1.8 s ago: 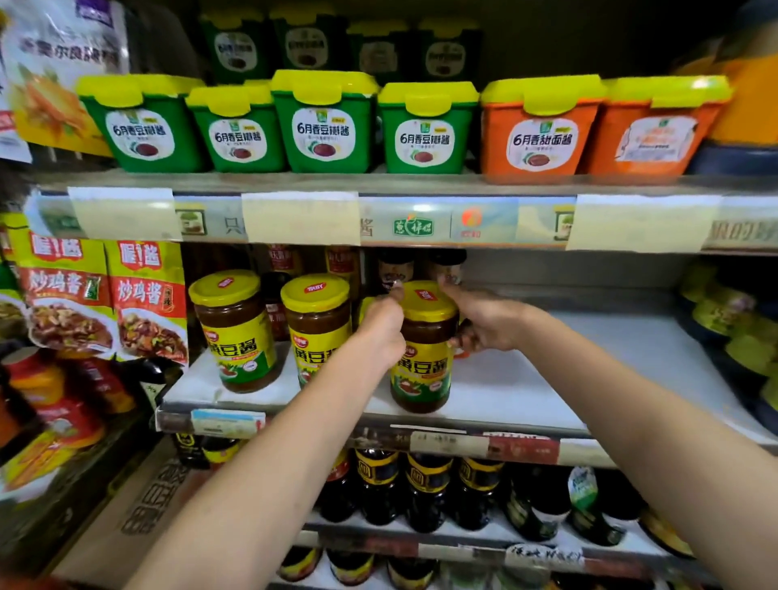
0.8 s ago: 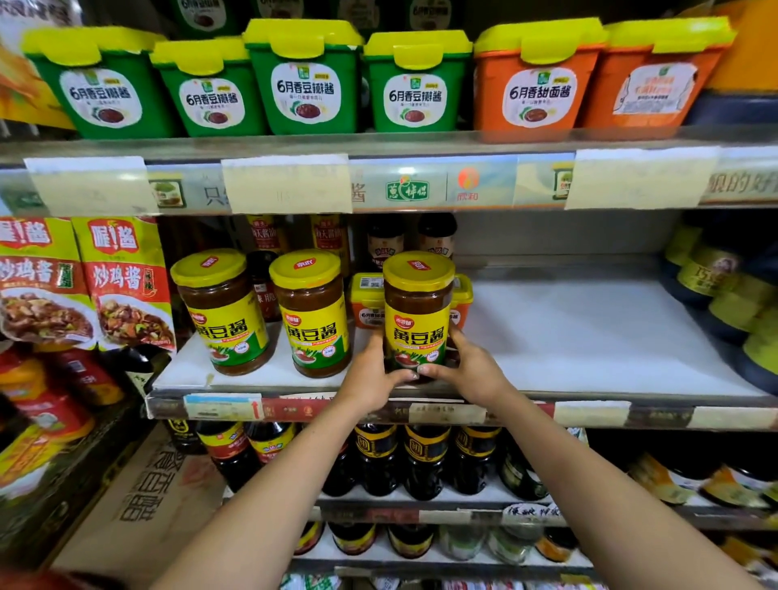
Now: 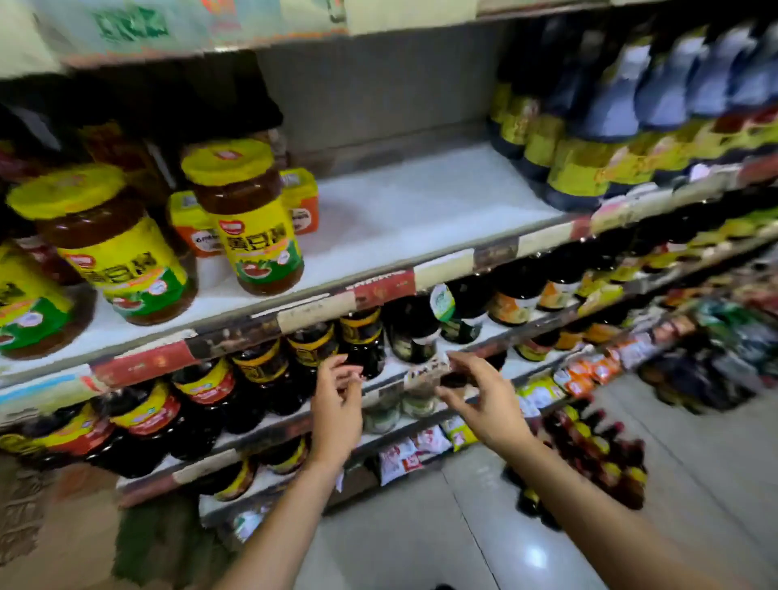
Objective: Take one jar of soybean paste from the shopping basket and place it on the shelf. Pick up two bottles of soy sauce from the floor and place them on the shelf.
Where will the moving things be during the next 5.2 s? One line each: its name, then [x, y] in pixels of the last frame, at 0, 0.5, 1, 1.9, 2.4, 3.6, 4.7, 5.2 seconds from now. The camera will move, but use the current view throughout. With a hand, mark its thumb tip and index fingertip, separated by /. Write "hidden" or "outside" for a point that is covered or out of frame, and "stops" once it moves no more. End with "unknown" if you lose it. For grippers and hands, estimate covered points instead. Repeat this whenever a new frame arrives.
red-capped soy sauce bottle: hidden [524, 453] [524, 453] [524, 453] [522, 454] [620, 409] [701, 311] [462, 267]
black-capped yellow-label soy sauce bottle: hidden [538, 480] [538, 480] [538, 480] [535, 479] [655, 422] outside [537, 247]
left hand: [355, 373]/[351, 359] [569, 444]/[575, 434] [655, 440]/[664, 436] [536, 464]/[525, 453] [531, 455]/[515, 447] [627, 414]/[620, 397] [732, 310]/[683, 290] [469, 253]/[465, 246]
right hand: [436, 388]/[444, 356] [690, 493]/[689, 487] [775, 509]/[772, 513] [569, 493]/[570, 493] [528, 474]/[550, 473] [658, 420]/[647, 415] outside/[708, 295] [530, 235]/[497, 231]

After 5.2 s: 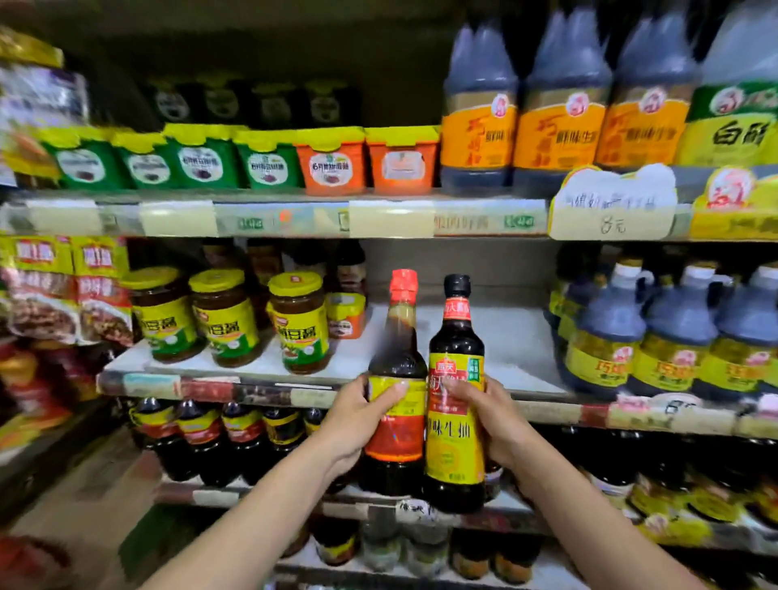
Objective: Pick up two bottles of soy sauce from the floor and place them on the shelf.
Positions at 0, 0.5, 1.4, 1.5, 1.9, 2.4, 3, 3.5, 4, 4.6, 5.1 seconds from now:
red-capped soy sauce bottle: [396, 395] [413, 317] [416, 303] [416, 304] [415, 304] [422, 305] [420, 308] [416, 309] [416, 302] [408, 268] [407, 262]
black-capped yellow-label soy sauce bottle: [455, 401] [467, 322] [463, 303] [464, 302] [467, 303] [470, 303] [471, 306] [472, 306] [470, 301] [452, 262] [450, 260]
left hand: [403, 386]/[406, 381] [418, 301]/[418, 305] [426, 316]/[408, 299] [425, 322]/[404, 300] [422, 348]/[406, 309] [431, 366]/[411, 329] [432, 363]/[410, 333] [428, 366]/[409, 331] [427, 354]/[408, 323] [420, 315]/[400, 297] [416, 303]/[401, 290]
right hand: [442, 388]/[436, 378] [456, 299]/[461, 299] [452, 311]/[450, 295] [457, 316]/[450, 297] [459, 330]/[461, 305] [449, 362]/[471, 328] [450, 363]/[472, 330] [454, 365]/[473, 330] [451, 358]/[475, 318] [441, 318]/[457, 294] [441, 307]/[455, 284]

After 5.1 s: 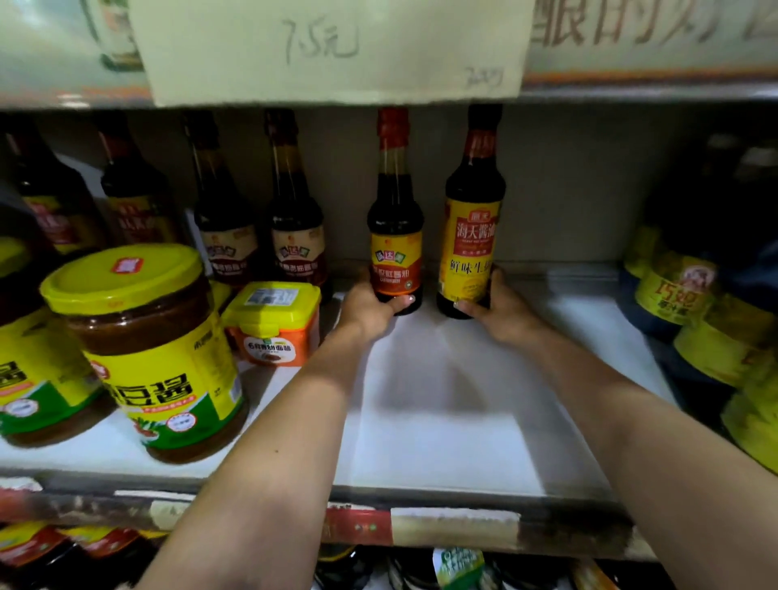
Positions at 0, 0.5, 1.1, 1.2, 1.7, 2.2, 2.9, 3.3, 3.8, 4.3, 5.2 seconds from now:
red-capped soy sauce bottle: [395, 226] [406, 228] [408, 229] [408, 230] [408, 238] [403, 246] stops
black-capped yellow-label soy sauce bottle: [470, 221] [480, 221] [486, 223] [486, 225] [488, 237] [494, 246] stops
left hand: [412, 296]/[386, 272] [422, 290]/[387, 271] [419, 287]/[385, 267] [418, 288]/[384, 268] [430, 290]/[383, 267] [450, 308]/[432, 290] unknown
right hand: [453, 301]/[475, 262] [450, 302]/[478, 268] [458, 296]/[489, 269] [456, 296]/[490, 270] [456, 297]/[506, 262] [592, 404]/[604, 388] unknown

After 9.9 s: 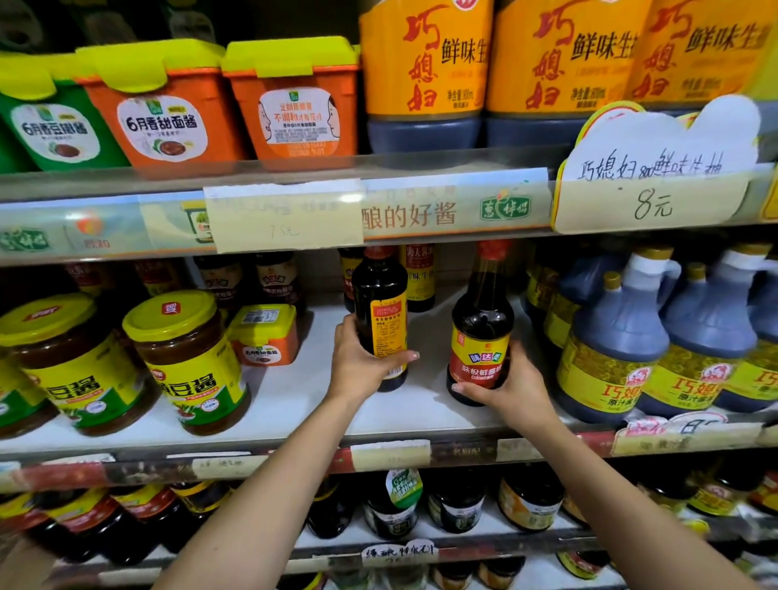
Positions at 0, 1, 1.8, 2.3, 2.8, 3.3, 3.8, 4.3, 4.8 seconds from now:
black-capped yellow-label soy sauce bottle: [381, 316] [383, 316] [388, 315] [384, 317] [384, 318] [382, 317] [364, 304] [354, 292] [355, 292]
red-capped soy sauce bottle: [481, 331] [480, 329] [481, 296] [476, 278] stops
left hand: [417, 355]/[375, 317] [406, 376]/[374, 330] [407, 378]/[383, 332] [409, 378]/[387, 334] [406, 378]/[387, 334] [400, 375]/[380, 333] [382, 360]/[353, 317] [370, 341]/[345, 306] [373, 337]/[344, 300]
right hand: [452, 387]/[483, 341] [452, 386]/[484, 341] [459, 335]/[490, 304] [458, 305]/[484, 282] [460, 301]/[483, 286] [458, 308]/[489, 287] [368, 334]/[378, 307] [359, 316]/[365, 295] [360, 315]/[362, 299]

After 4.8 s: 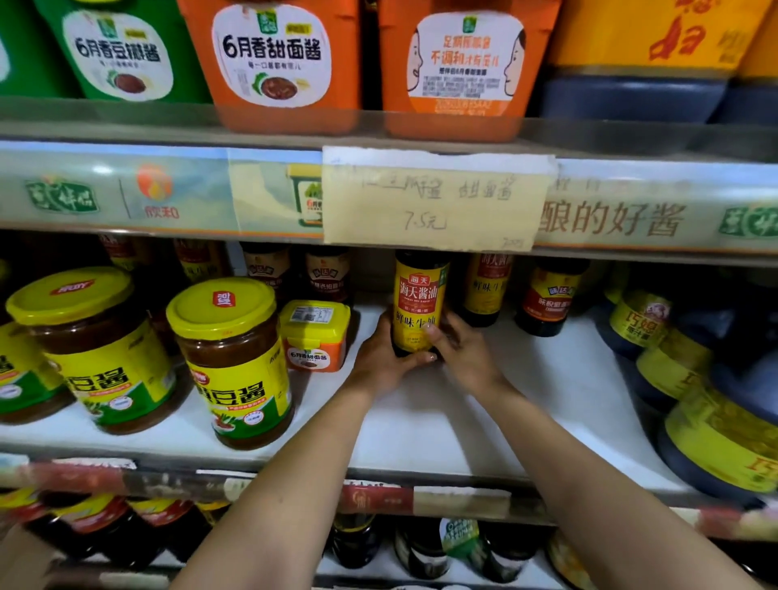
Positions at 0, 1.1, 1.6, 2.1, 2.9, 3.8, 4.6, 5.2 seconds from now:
black-capped yellow-label soy sauce bottle: [419, 298] hidden hidden hidden hidden hidden hidden [608, 386]
left hand: [436, 354]/[403, 305] outside outside outside outside outside outside outside
right hand: [425, 326]/[425, 307] outside outside outside outside outside outside outside

